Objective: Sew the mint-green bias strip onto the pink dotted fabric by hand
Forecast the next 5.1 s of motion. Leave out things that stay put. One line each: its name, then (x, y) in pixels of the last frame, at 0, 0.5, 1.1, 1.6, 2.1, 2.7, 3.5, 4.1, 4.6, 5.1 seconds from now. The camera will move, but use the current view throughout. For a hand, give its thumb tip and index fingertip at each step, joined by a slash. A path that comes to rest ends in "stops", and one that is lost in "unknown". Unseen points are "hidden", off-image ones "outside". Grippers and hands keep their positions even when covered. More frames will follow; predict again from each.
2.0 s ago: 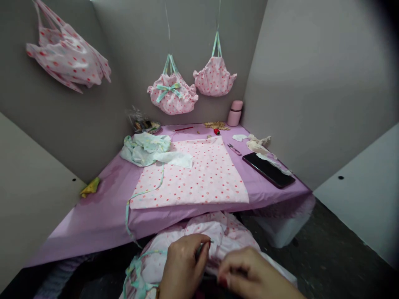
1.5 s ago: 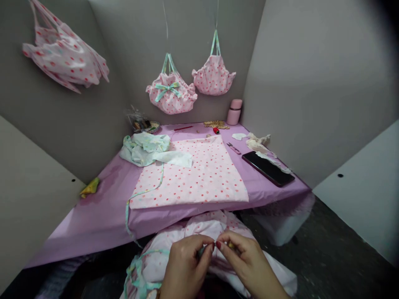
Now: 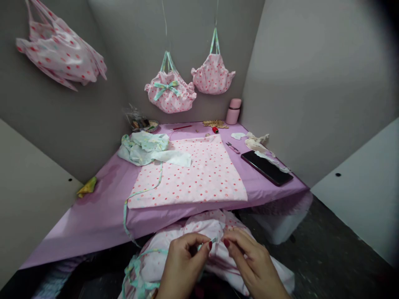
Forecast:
mint-green bias strip: (211, 242) (210, 242) (211, 242) (210, 245) (214, 244) (213, 244) (209, 238) (208, 256) (214, 253) (199, 237)
sewing needle with thread: (220, 241) (214, 242) (214, 242) (213, 242) (216, 245) (216, 245) (208, 256) (217, 249) (248, 213) (227, 230)
left hand: (208, 243)/(214, 248) (209, 243)/(215, 244) (208, 245)/(215, 245) (206, 247)/(214, 250) (209, 250)/(217, 254) (206, 247)/(214, 248) (207, 241)/(207, 245) (211, 256)/(221, 261) (217, 250)/(212, 257) (198, 236)/(193, 245)
right hand: (227, 240)/(221, 248) (224, 249)/(209, 244) (222, 250)/(208, 244) (223, 252)/(209, 242) (218, 247)/(212, 241) (218, 243)/(220, 253) (206, 264)/(208, 274) (211, 245)/(214, 254) (248, 210)/(254, 215) (283, 224)/(278, 226)

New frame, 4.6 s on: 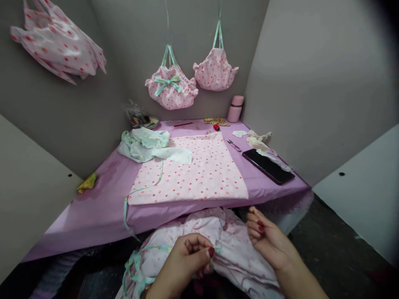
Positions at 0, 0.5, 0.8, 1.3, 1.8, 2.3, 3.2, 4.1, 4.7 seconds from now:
mint-green bias strip: (215, 251) (200, 235) (205, 239) (206, 238) (206, 240) (219, 248) (217, 251) (212, 245) (212, 243)
sewing needle with thread: (250, 211) (228, 228) (213, 240) (226, 240) (248, 221) (225, 241) (242, 217) (219, 244) (214, 246)
left hand: (218, 248)/(213, 254) (200, 233)/(195, 242) (206, 236)/(200, 242) (207, 236)/(203, 242) (206, 237)/(202, 243) (218, 245)/(215, 252) (220, 249)/(214, 257) (211, 246)/(213, 251) (210, 246)/(214, 247)
right hand: (249, 208)/(255, 213) (284, 223)/(278, 225) (217, 248)/(212, 240) (227, 243)/(218, 230) (252, 220)/(254, 227) (228, 242)/(214, 226) (247, 211)/(247, 215) (225, 247)/(217, 245) (221, 249)/(213, 260)

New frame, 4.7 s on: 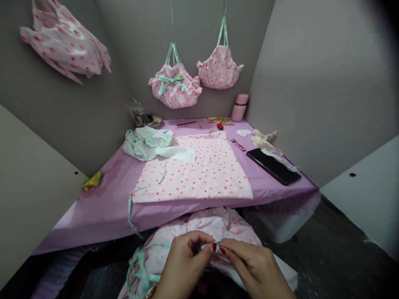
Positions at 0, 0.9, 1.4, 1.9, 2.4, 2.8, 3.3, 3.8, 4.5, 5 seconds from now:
mint-green bias strip: (216, 243) (215, 244) (217, 245) (221, 247) (218, 243) (219, 247) (206, 233) (208, 232) (224, 252) (230, 264)
sewing needle with thread: (218, 245) (217, 244) (219, 245) (221, 247) (221, 241) (231, 234) (223, 261) (210, 252) (225, 244) (243, 222)
left hand: (214, 245)/(218, 247) (210, 245)/(221, 247) (210, 248)/(216, 255) (216, 250)/(224, 257) (213, 245)/(220, 250) (211, 246)/(219, 252) (203, 234)/(210, 236) (209, 229)/(205, 233) (218, 250)/(224, 259) (230, 263)/(229, 269)
right hand: (225, 248)/(217, 259) (227, 252)/(212, 244) (227, 251)/(213, 248) (223, 245)/(213, 232) (231, 237)/(221, 220) (233, 229)/(227, 247) (226, 261)/(232, 276) (209, 262)/(212, 273) (227, 237)/(223, 243) (244, 220)/(243, 225)

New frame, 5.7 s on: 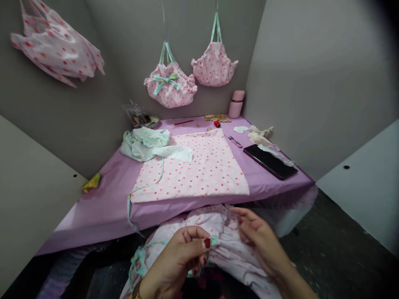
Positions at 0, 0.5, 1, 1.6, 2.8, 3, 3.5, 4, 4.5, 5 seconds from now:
mint-green bias strip: (214, 241) (215, 248) (223, 253) (223, 259) (220, 250) (220, 249) (217, 242) stops
sewing needle with thread: (234, 216) (259, 215) (226, 247) (230, 218) (222, 248) (223, 246) (230, 241) (219, 245) stops
left hand: (214, 240)/(210, 247) (213, 246)/(212, 252) (222, 251)/(218, 254) (223, 256)/(219, 261) (220, 253)/(224, 261) (220, 248)/(223, 258) (213, 244)/(220, 254) (214, 243)/(222, 247) (214, 245)/(223, 248) (211, 247)/(222, 248)
right hand: (240, 216)/(237, 213) (264, 210)/(268, 217) (223, 249)/(222, 260) (233, 217)/(236, 228) (225, 246)/(226, 262) (225, 243)/(227, 260) (236, 244)/(231, 247) (229, 252)/(216, 255) (229, 250)/(215, 251) (227, 252)/(214, 234)

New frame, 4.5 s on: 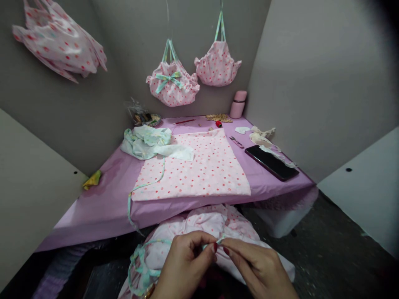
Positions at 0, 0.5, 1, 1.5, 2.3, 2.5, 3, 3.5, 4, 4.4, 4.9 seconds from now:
mint-green bias strip: (219, 241) (219, 241) (218, 242) (219, 244) (223, 244) (220, 241) (214, 236) (209, 229) (210, 233) (221, 250) (227, 255)
sewing needle with thread: (220, 243) (220, 244) (219, 243) (221, 244) (223, 240) (227, 234) (213, 248) (221, 247) (218, 239) (220, 241) (236, 224)
left hand: (216, 245)/(224, 247) (213, 247)/(223, 248) (210, 246)/(216, 249) (213, 249)/(220, 254) (213, 248)/(224, 250) (210, 244)/(219, 247) (210, 237)/(213, 243) (207, 228)/(206, 235) (210, 231)/(207, 237) (218, 246)/(219, 253) (224, 250)/(220, 259)
right hand: (231, 250)/(216, 250) (228, 251)/(215, 233) (230, 251)/(214, 248) (224, 249)/(219, 255) (226, 242)/(217, 236) (229, 232)/(227, 244) (210, 253)/(215, 268) (228, 242)/(229, 246) (223, 237)/(215, 238) (220, 238)/(222, 247) (241, 219)/(243, 220)

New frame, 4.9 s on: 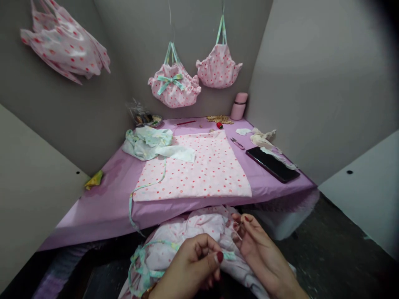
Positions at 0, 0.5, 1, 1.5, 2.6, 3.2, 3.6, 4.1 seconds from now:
mint-green bias strip: (228, 256) (208, 237) (218, 247) (220, 249) (225, 251) (222, 247) stops
sewing needle with thread: (237, 225) (234, 227) (231, 228) (260, 216) (242, 217) (226, 242) (225, 242) (230, 225)
left hand: (225, 251)/(221, 260) (207, 235)/(202, 244) (216, 244)/(213, 253) (217, 246)/(214, 253) (222, 247)/(217, 257) (221, 248)/(220, 256) (221, 248)/(219, 256) (217, 250)/(221, 259)

